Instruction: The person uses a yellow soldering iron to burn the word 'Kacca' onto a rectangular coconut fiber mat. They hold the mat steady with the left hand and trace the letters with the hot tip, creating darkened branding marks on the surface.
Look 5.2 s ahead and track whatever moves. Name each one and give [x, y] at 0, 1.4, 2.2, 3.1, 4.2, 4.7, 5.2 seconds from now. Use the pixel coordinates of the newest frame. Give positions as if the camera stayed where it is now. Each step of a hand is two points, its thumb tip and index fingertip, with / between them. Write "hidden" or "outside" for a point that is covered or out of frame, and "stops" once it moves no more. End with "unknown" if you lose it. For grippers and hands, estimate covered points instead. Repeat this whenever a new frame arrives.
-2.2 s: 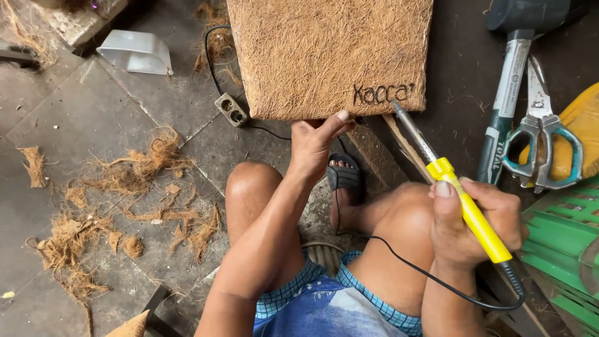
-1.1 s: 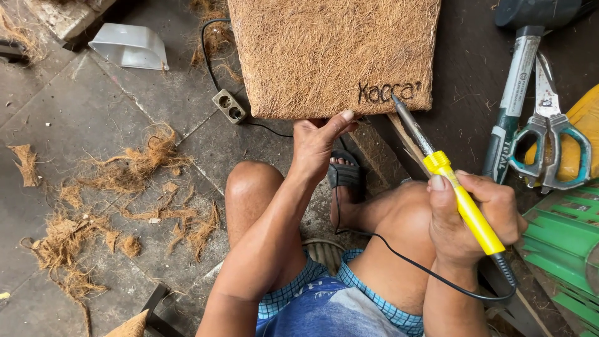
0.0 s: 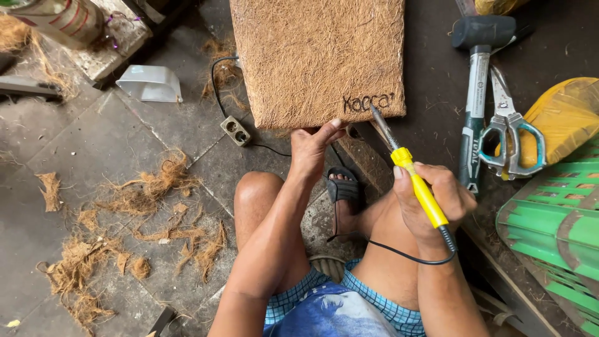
yellow soldering iron: [406, 164] [434, 138] [428, 136] [417, 130] [448, 129] [511, 152] outside
rectangular coconut fiber mat: [320, 58] [311, 68] [309, 75] [309, 77] [307, 78] [307, 70] [393, 42]
left hand: [341, 124]/[336, 119] [320, 119]/[323, 122] [319, 121]/[322, 122] [319, 120]/[322, 120] [316, 120]/[322, 121] [321, 119]/[317, 130] [292, 98]/[262, 108]
right hand: [403, 170]/[418, 169] [434, 138]/[449, 134] [427, 136]/[442, 127] [414, 128]/[427, 124] [445, 129]/[463, 118] [519, 161]/[531, 148] outside

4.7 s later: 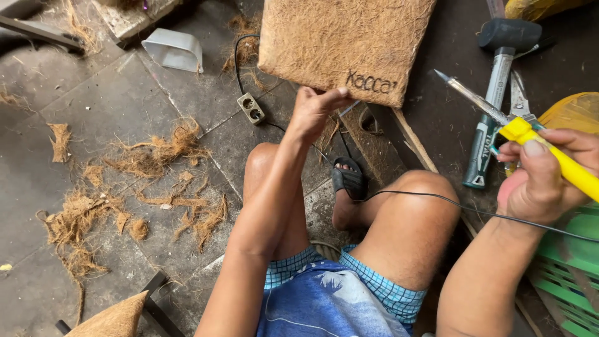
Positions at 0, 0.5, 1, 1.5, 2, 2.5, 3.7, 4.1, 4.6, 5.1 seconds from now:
yellow soldering iron: [526, 138] outside [495, 152] [410, 141] [396, 143] [394, 142] [380, 147] stops
rectangular coconut fiber mat: [343, 42] [435, 19] [481, 50] [443, 61] [433, 65] stops
left hand: [349, 92]/[343, 103] [330, 62]/[298, 69] [352, 66]/[343, 39] [351, 116]/[347, 88] stops
right hand: [534, 145]/[545, 137] outside [500, 160]/[511, 149] [408, 143]/[428, 138] [394, 144]/[413, 142] [392, 142]/[410, 141] [376, 148]/[393, 149] stops

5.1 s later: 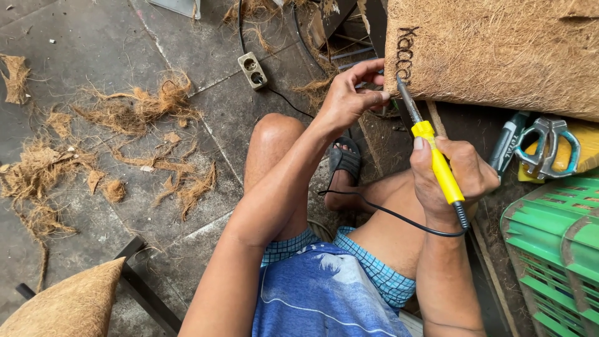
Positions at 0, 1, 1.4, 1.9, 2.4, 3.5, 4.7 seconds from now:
yellow soldering iron: [427, 140] [429, 140] [438, 138] [442, 134] [452, 130] [501, 92] [497, 88]
right hand: [424, 141]/[440, 145] [426, 140]/[442, 143] [438, 136]/[453, 141] [442, 133]/[455, 138] [450, 126]/[465, 132] [512, 90]/[524, 83] [504, 88]/[516, 76]

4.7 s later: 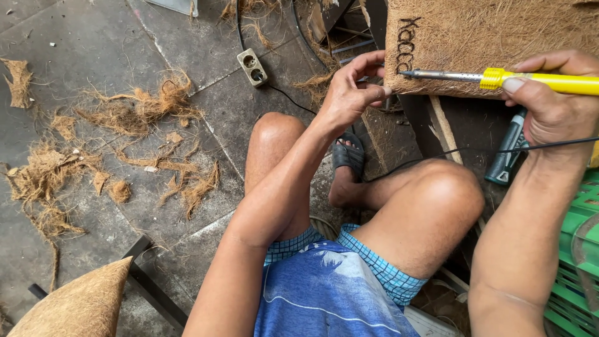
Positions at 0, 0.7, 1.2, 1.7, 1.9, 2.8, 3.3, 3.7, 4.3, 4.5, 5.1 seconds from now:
yellow soldering iron: [504, 80] [502, 80] [503, 80] [504, 80] [505, 80] [510, 77] [529, 90] [497, 89] [494, 90] [491, 93] [487, 97]
right hand: [510, 80]/[523, 67] [507, 79]/[522, 67] [508, 80]/[523, 67] [511, 79]/[526, 65] [511, 79]/[528, 64] [514, 77]/[531, 60] [541, 94]/[553, 81] [500, 86]/[521, 77] [499, 86]/[516, 79] [494, 89]/[510, 83] [490, 92]/[506, 86]

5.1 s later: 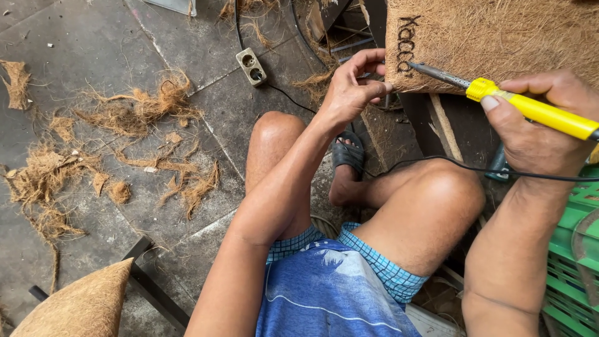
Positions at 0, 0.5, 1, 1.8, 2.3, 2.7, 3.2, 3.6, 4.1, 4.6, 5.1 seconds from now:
yellow soldering iron: [490, 94] [484, 103] [478, 109] [464, 121] [457, 127] [454, 128] [453, 130] [452, 130] [452, 129] [573, 144] [570, 155]
rectangular coconut fiber mat: [492, 43] [492, 44] [494, 45] [496, 46] [496, 46] [496, 47] [497, 47] [497, 48] [499, 47] [521, 39] [538, 34]
left hand: [389, 87]/[387, 53] [389, 87]/[387, 54] [390, 87]/[387, 53] [390, 87]/[389, 53] [391, 87]/[387, 52] [391, 87]/[389, 53] [391, 87]/[388, 53] [391, 88]/[389, 54] [392, 87]/[389, 52] [395, 12]/outside outside
right hand: [493, 89]/[509, 83] [486, 99]/[499, 96] [481, 104]/[494, 100] [463, 121]/[479, 119] [454, 126]/[470, 127] [449, 128]/[467, 128] [449, 128]/[467, 132] [447, 129]/[465, 133] [448, 128]/[465, 132] [595, 158]/[591, 157] [591, 165]/[590, 162]

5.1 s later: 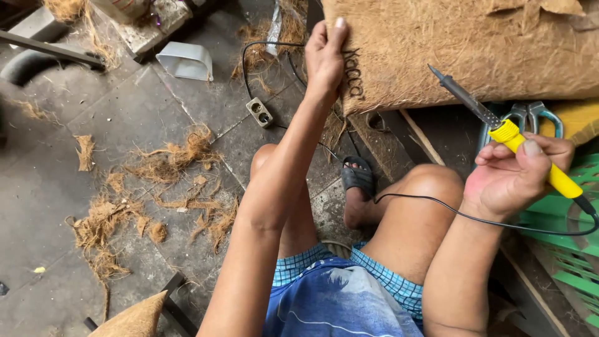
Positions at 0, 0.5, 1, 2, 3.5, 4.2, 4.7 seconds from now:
yellow soldering iron: [513, 140] [497, 149] [516, 154] [453, 137] [429, 130] stops
rectangular coconut fiber mat: [463, 47] [430, 47] [443, 58] [352, 54] [351, 64] stops
left hand: [342, 21]/[345, 32] [335, 63]/[341, 77] [368, 79]/[363, 75] [358, 80]/[356, 77] stops
right hand: [530, 147]/[534, 145] [510, 157]/[516, 153] [531, 165]/[536, 160] [455, 139]/[467, 139] [427, 128]/[442, 133] [423, 130]/[437, 133] [422, 132]/[436, 135]

